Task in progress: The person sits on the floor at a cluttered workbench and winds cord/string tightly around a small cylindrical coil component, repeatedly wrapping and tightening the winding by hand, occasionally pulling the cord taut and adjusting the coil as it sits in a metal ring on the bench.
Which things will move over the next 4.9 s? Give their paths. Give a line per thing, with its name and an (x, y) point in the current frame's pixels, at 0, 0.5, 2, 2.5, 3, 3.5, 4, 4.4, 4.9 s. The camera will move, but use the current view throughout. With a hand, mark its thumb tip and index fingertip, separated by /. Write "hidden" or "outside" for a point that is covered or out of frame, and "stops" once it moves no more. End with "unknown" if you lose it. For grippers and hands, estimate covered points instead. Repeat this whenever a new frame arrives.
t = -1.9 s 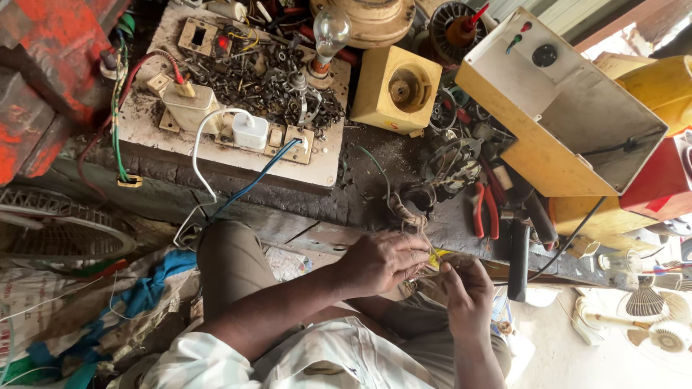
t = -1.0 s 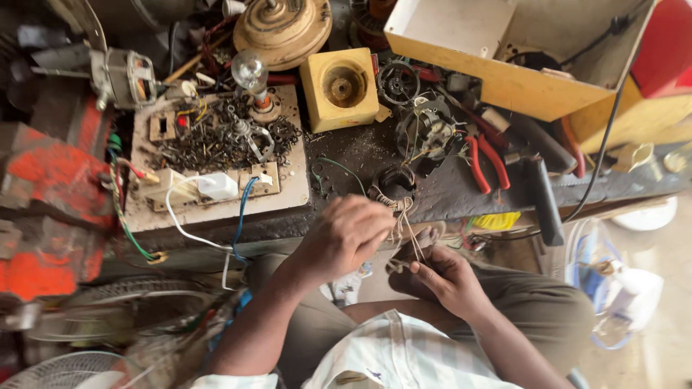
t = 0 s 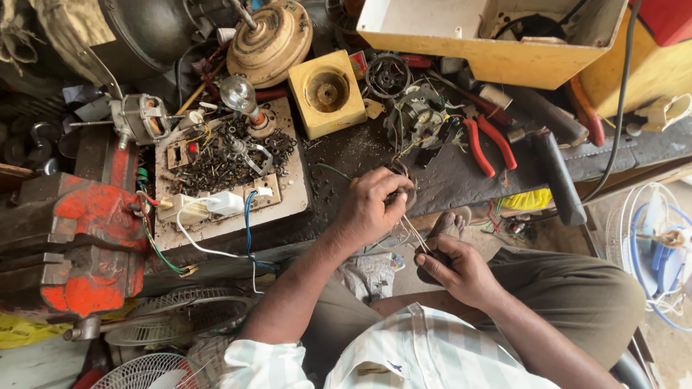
small cylindrical motor coil: (400, 184) (398, 185) (405, 178) (409, 175) (403, 167) (394, 175) (385, 182) (385, 182) (385, 190)
long beige cord: (414, 234) (414, 233) (458, 277) (523, 275) (527, 237) (473, 278) (422, 257) (491, 257) (451, 256)
left hand: (403, 195)/(406, 187) (399, 202)/(397, 196) (410, 205)/(415, 175) (416, 204)/(413, 169) (403, 214)/(404, 200) (404, 225)/(397, 212) (397, 220)/(393, 215) (390, 203)/(396, 203) (388, 213)/(374, 183)
right hand: (421, 261)/(426, 258) (423, 261)/(427, 259) outside outside/(641, 381) (637, 315)/(657, 295) (617, 291)/(645, 275) (430, 255)/(435, 240) (386, 217)/(390, 203) (409, 201)/(401, 197)

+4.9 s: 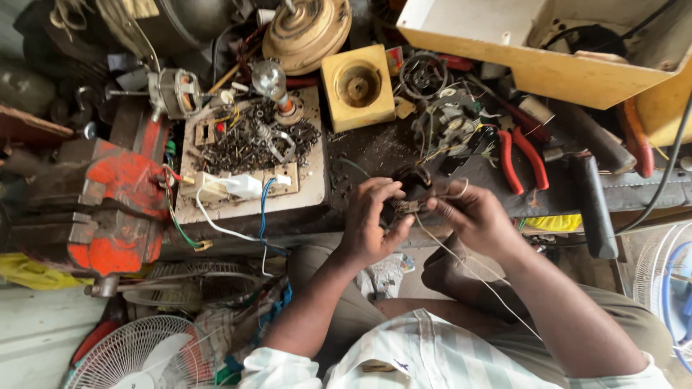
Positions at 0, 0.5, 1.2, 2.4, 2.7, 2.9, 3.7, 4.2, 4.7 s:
long beige cord: (467, 268) (473, 281) (428, 234) (422, 287) (421, 285) (424, 289) (428, 284) (424, 261) (406, 251)
left hand: (408, 215)/(398, 183) (420, 221)/(425, 204) (426, 211)/(423, 203) (423, 214)/(418, 191) (417, 217)/(410, 193) (413, 220)/(406, 197) (410, 213)/(404, 194) (403, 210)/(399, 191) (391, 205)/(383, 180)
right hand: (431, 206)/(423, 200) (426, 193)/(427, 182) (424, 239)/(430, 230) (423, 328)/(427, 317) (424, 309)/(428, 302) (428, 327)/(431, 318) (486, 374)/(489, 361) (436, 288)/(440, 292) (431, 289)/(434, 285)

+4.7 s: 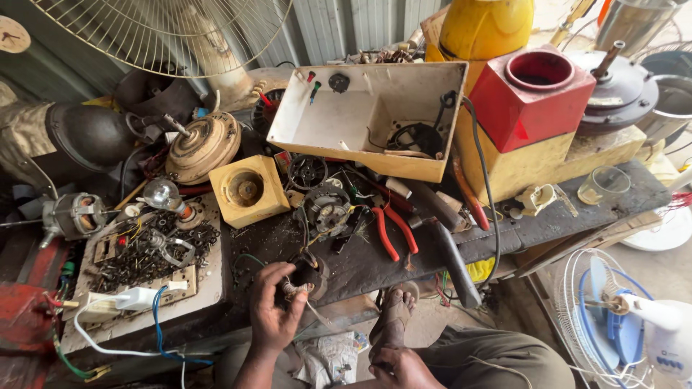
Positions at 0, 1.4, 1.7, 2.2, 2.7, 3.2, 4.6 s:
small cylindrical motor coil: (305, 279) (307, 278) (308, 278) (310, 279) (318, 290) (312, 287) (309, 274)
long beige cord: (341, 333) (361, 338) (370, 342) (389, 341) outside (383, 362) (349, 324)
left hand: (301, 291)/(289, 268) (309, 286)/(292, 267) (301, 294)/(289, 271) (310, 294)/(298, 278) (328, 336)/(316, 314) (323, 319)/(305, 297) outside/(410, 337)
right hand: (370, 370)/(373, 364) (389, 371)/(388, 364) (392, 376)/(389, 368) (398, 362)/(399, 356) (410, 364)/(408, 347) (399, 355)/(397, 346) (445, 319)/(402, 265)

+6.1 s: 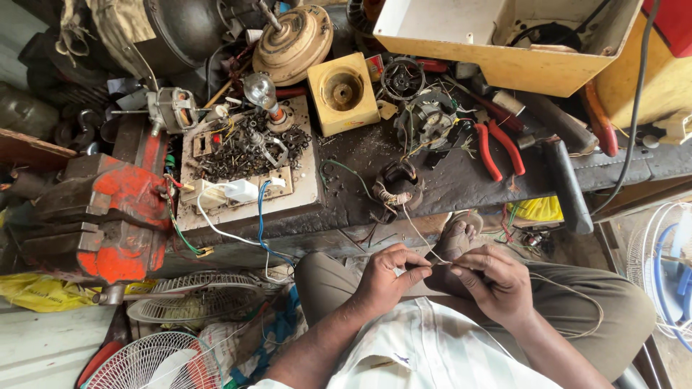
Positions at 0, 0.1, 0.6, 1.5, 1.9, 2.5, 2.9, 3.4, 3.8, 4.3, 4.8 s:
long beige cord: (438, 257) (438, 258) (411, 231) (469, 272) (436, 277) (442, 272) (447, 270) (446, 268) (445, 263) (384, 254) (378, 226)
left hand: (428, 274)/(427, 266) (429, 271)/(427, 266) (394, 249)/(390, 235) (408, 225)/(410, 216) (404, 226)/(405, 218) (407, 225)/(409, 218) (410, 222)/(410, 215) (408, 218)/(406, 211) (406, 218)/(404, 210) (399, 222)/(398, 215) (388, 219)/(388, 212)
right hand: (454, 272)/(458, 262) (450, 274)/(453, 263) (416, 252)/(416, 248) (521, 214)/(517, 209) (444, 162)/(446, 161) (423, 165)/(426, 164) (423, 168)/(426, 164) (415, 169)/(417, 162) (400, 192)/(397, 184) (412, 317)/(380, 298) (413, 233)/(405, 220)

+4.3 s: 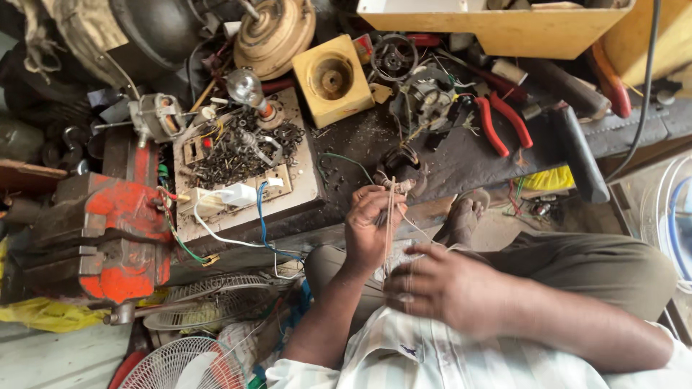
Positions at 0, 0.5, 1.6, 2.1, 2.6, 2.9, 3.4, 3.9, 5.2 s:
long beige cord: (391, 243) (382, 214) (410, 206) (413, 217) (429, 227) (483, 277) (445, 225) (416, 197) (478, 244)
left hand: (403, 208)/(402, 201) (391, 206)/(391, 199) (393, 193)/(391, 189) (389, 186)/(389, 182) (398, 185)/(396, 183) stops
right hand: (426, 305)/(391, 289) (419, 218)/(410, 206) (434, 227)/(436, 223) (434, 217)/(427, 221) (457, 272)/(453, 267) (562, 368)/(562, 363) (504, 249)/(510, 238) (423, 205)/(427, 198) (502, 279)/(501, 267)

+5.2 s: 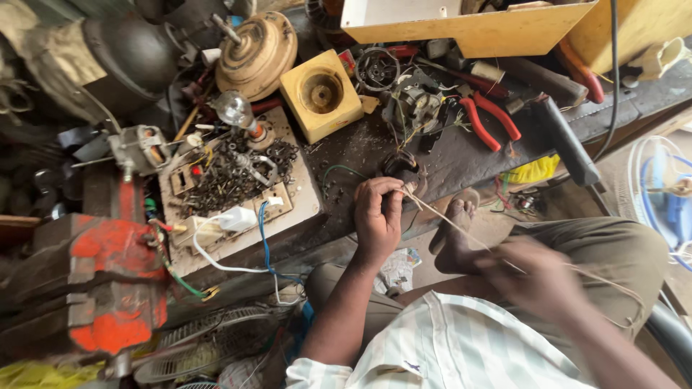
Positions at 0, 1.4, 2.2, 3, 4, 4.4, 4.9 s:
long beige cord: (476, 241) (417, 212) (429, 215) (434, 212) (418, 212) (401, 212) (424, 199)
left hand: (400, 190)/(397, 187) (420, 227)/(418, 219) (424, 229)/(422, 223) (413, 249)/(410, 249) (410, 235)/(405, 224) (399, 229)/(396, 232) (405, 202)/(399, 178)
right hand: (504, 273)/(501, 261) (429, 218)/(433, 211) (444, 223)/(450, 220) (450, 221)/(456, 222) (448, 223)/(454, 218) (412, 228)/(413, 206) (424, 188)/(417, 186)

